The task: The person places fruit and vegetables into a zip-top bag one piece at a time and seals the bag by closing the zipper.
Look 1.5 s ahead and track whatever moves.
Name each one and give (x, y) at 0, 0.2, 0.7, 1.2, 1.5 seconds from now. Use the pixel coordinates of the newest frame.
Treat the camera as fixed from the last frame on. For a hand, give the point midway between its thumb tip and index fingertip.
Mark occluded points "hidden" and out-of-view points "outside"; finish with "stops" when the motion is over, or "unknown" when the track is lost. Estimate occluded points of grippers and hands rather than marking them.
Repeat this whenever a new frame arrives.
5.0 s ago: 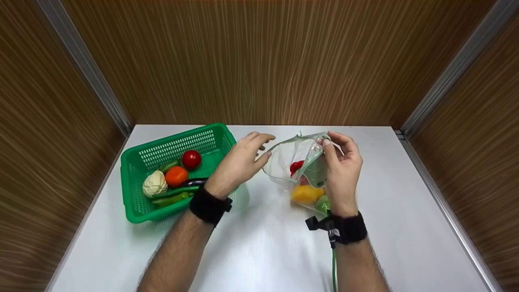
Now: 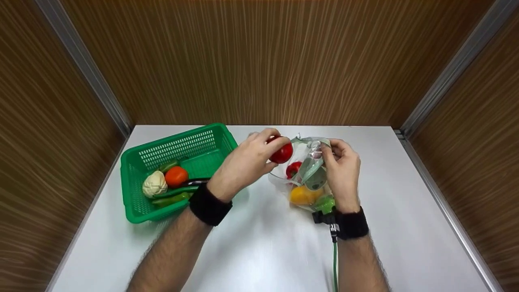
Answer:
red apple: (281, 150) (284, 154) (286, 162) (287, 180) (287, 180)
left hand: (287, 154) (291, 158) (289, 159) (273, 152) (254, 147)

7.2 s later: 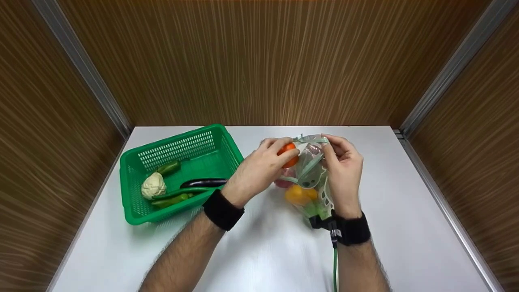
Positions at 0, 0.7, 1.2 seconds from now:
orange tomato: (287, 155) (281, 166) (280, 172)
left hand: (296, 162) (289, 156) (266, 147)

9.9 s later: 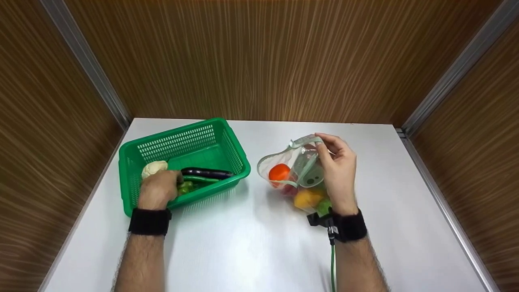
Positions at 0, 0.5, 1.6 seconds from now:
long green pepper: (183, 187) (186, 181) (187, 169)
left hand: (182, 186) (187, 186) (190, 167)

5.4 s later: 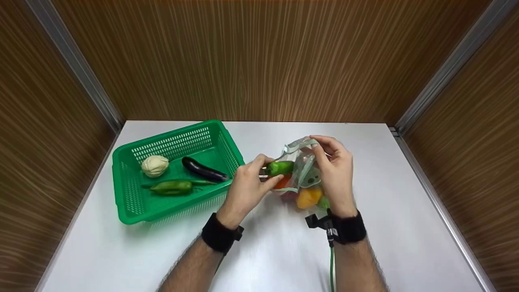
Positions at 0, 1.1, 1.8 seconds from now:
left hand: (283, 168) (280, 168) (253, 158)

